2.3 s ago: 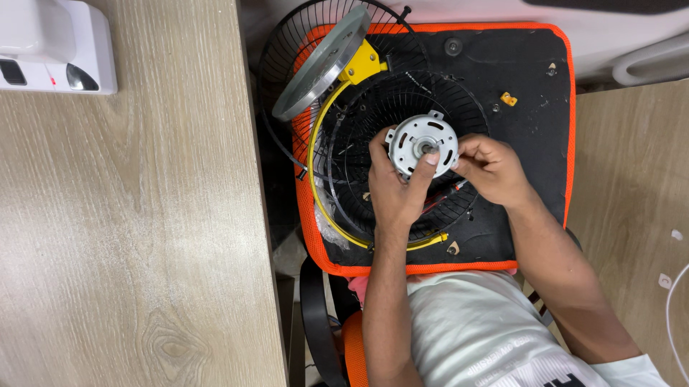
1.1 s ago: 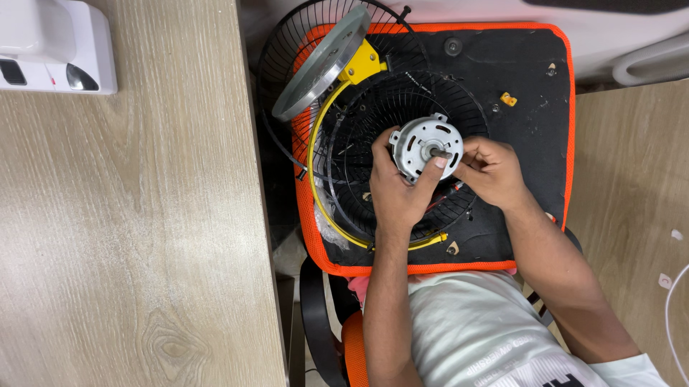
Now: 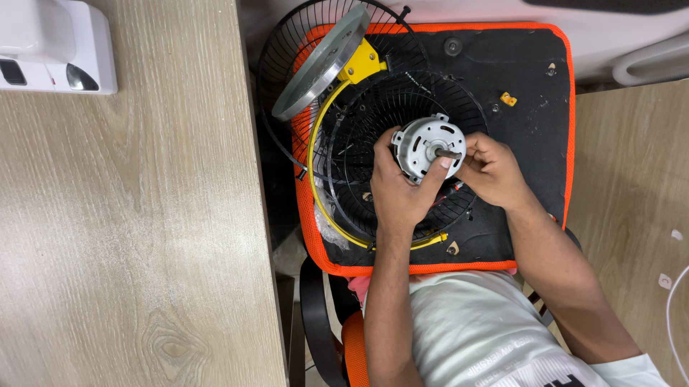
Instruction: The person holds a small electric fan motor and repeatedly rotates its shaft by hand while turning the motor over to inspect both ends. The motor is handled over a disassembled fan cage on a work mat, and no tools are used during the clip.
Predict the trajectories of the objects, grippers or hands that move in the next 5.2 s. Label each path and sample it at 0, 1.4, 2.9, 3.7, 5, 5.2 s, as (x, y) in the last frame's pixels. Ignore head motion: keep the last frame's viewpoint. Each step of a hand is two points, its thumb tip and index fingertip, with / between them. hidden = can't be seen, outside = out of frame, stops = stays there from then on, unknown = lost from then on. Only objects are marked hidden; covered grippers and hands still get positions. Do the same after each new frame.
silver fan motor: (430, 149) (441, 147) (517, 141) (530, 118) (510, 117) (510, 120)
left hand: (448, 159)/(401, 129) (459, 169)/(407, 128) (396, 146)/(385, 127) (422, 163)/(405, 121) (368, 137)/(362, 109) (367, 136)/(362, 115)
right hand: (449, 166)/(452, 152) (470, 161)/(468, 141) (578, 155)/(544, 115) (591, 114)/(521, 94) (572, 110)/(522, 89) (574, 113)/(523, 92)

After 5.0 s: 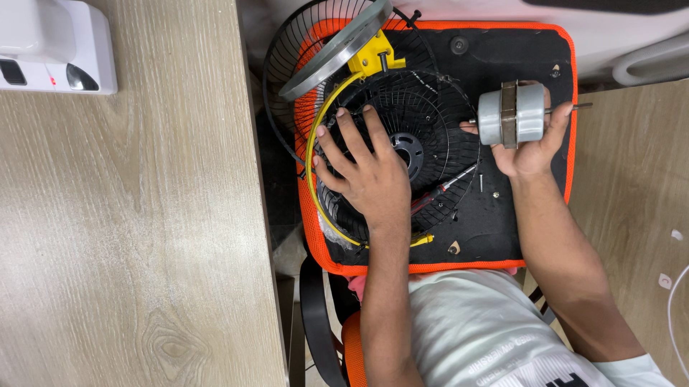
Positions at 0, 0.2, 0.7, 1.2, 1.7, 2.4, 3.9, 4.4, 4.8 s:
silver fan motor: (511, 115) (511, 118) (537, 112) (551, 101) (555, 94) (550, 100) (548, 96) (541, 102) (556, 101)
black wire fan grille with hub ring: (401, 155) (401, 155) (420, 163) (436, 138) (430, 133) (424, 129) (424, 124) (415, 128) (408, 127)
yellow fan stand with gray base: (360, 65) (360, 65) (364, 84) (354, 64) stops
red and black screwdriver: (439, 190) (439, 190) (439, 190) (439, 190) (439, 190) (439, 190) (472, 144) (469, 146) (458, 144)
left hand: (369, 135)/(363, 107) (367, 134)/(362, 113) (357, 155)/(344, 120) (376, 112)/(381, 93) (366, 134)/(365, 96) (358, 131)/(348, 100) (449, 158)/(449, 142) (460, 162)/(449, 160) (440, 160)/(436, 140)
right hand: (574, 108)/(524, 87) (576, 111)/(524, 90) (600, 112)/(531, 92) (609, 99)/(544, 77) (609, 95)/(550, 67) (609, 98)/(551, 82) (607, 95)/(547, 79) (603, 101)/(536, 80) (617, 102)/(553, 77)

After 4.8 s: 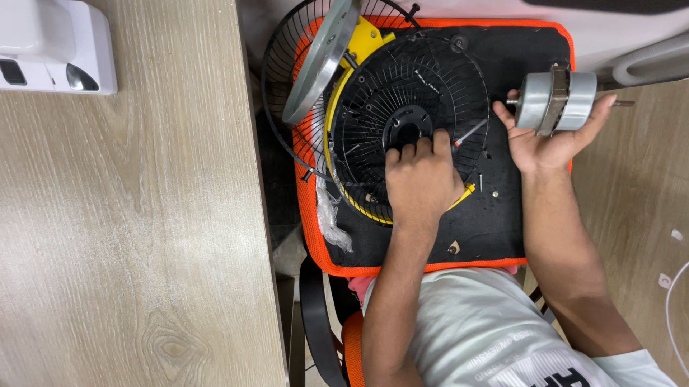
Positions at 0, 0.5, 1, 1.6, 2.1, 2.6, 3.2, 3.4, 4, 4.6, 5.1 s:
silver fan motor: (557, 101) (538, 108) (528, 125) (480, 143) (446, 127) (427, 124) (421, 127) (419, 128) (407, 136) (430, 135) (431, 134)
black wire fan grille with hub ring: (408, 127) (407, 126) (412, 125) (407, 128) (410, 130) (412, 132) (414, 136) (416, 141) (400, 149) (393, 151) (394, 150)
red and black screwdriver: (458, 143) (454, 140) (410, 109) (431, 198) stops
left hand: (440, 160)/(436, 140) (440, 147)/(434, 143) (417, 131)/(417, 93) (487, 171)/(457, 106) (476, 155)/(408, 98) (463, 150)/(393, 99) (461, 156)/(391, 101) (460, 158)/(391, 101) (444, 168)/(379, 107) (458, 163)/(396, 105) (459, 163)/(396, 104)
right hand: (618, 102)/(554, 77) (601, 107)/(534, 90) (585, 137)/(552, 96) (535, 154)/(505, 105) (493, 133)/(474, 114) (502, 127)/(473, 109) (494, 132)/(479, 113) (475, 138)/(470, 124) (447, 148)/(437, 124) (441, 148)/(440, 112) (476, 102)/(477, 101)

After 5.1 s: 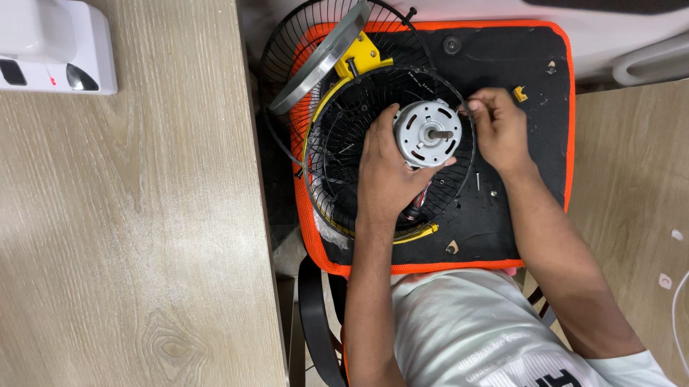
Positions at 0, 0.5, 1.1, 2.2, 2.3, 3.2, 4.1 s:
silver fan motor: (427, 134) (436, 125) (440, 127) (438, 126) (439, 127) (449, 127) (449, 121)
left hand: (455, 163)/(392, 105) (462, 152)/(400, 99) (455, 149)/(405, 101) (452, 145)/(401, 102) (452, 145)/(402, 102) (452, 149)/(413, 104) (472, 152)/(413, 98)
right hand: (472, 103)/(473, 102) (465, 147)/(466, 136) (466, 151)/(469, 145) (463, 139)/(465, 133) (465, 145)/(467, 136) (515, 106)/(513, 107) (480, 131)/(473, 127)

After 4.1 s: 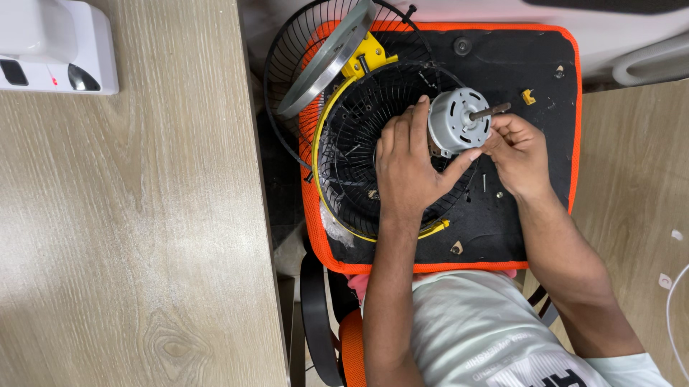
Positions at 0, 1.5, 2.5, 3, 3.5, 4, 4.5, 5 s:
silver fan motor: (458, 121) (452, 138) (478, 154) (480, 155) (485, 156) (487, 157) (478, 154) (440, 133)
left hand: (480, 152)/(422, 97) (473, 184)/(427, 109) (489, 190)/(465, 118) (486, 192)/(470, 117) (493, 194)/(480, 121) (498, 190)/(475, 118) (488, 159)/(451, 110) (419, 123)/(429, 107)
right hand: (487, 131)/(480, 127) (494, 142)/(472, 147) (528, 151)/(464, 145) (517, 165)/(469, 149) (518, 159)/(473, 148) (515, 164)/(476, 154) (511, 170)/(464, 140) (487, 148)/(476, 132)

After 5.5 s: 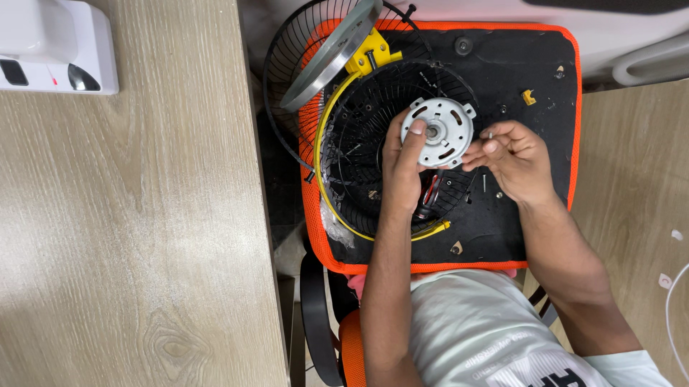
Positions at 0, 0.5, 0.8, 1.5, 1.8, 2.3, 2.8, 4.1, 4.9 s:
silver fan motor: (437, 133) (455, 130) (456, 129) (456, 129) (455, 130) (457, 130) (456, 131) (448, 136) (446, 136)
long silver screw: (490, 135) (496, 145) (499, 151) (508, 165) (507, 164) (500, 163) (500, 163) hidden hidden
left hand: (416, 122)/(423, 106) (453, 126)/(433, 106) (455, 124)/(432, 106) (457, 126)/(429, 107) (455, 126)/(428, 109) (457, 127)/(431, 109) (455, 128)/(430, 108) (438, 132)/(426, 109) (436, 132)/(423, 110)
right hand: (492, 142)/(484, 135) (501, 139)/(487, 144) (497, 141)/(487, 135) (469, 167)/(493, 151) (467, 167)/(490, 152) (460, 164)/(485, 152) (461, 166)/(485, 154) (473, 156)/(473, 141) (445, 189)/(452, 166)

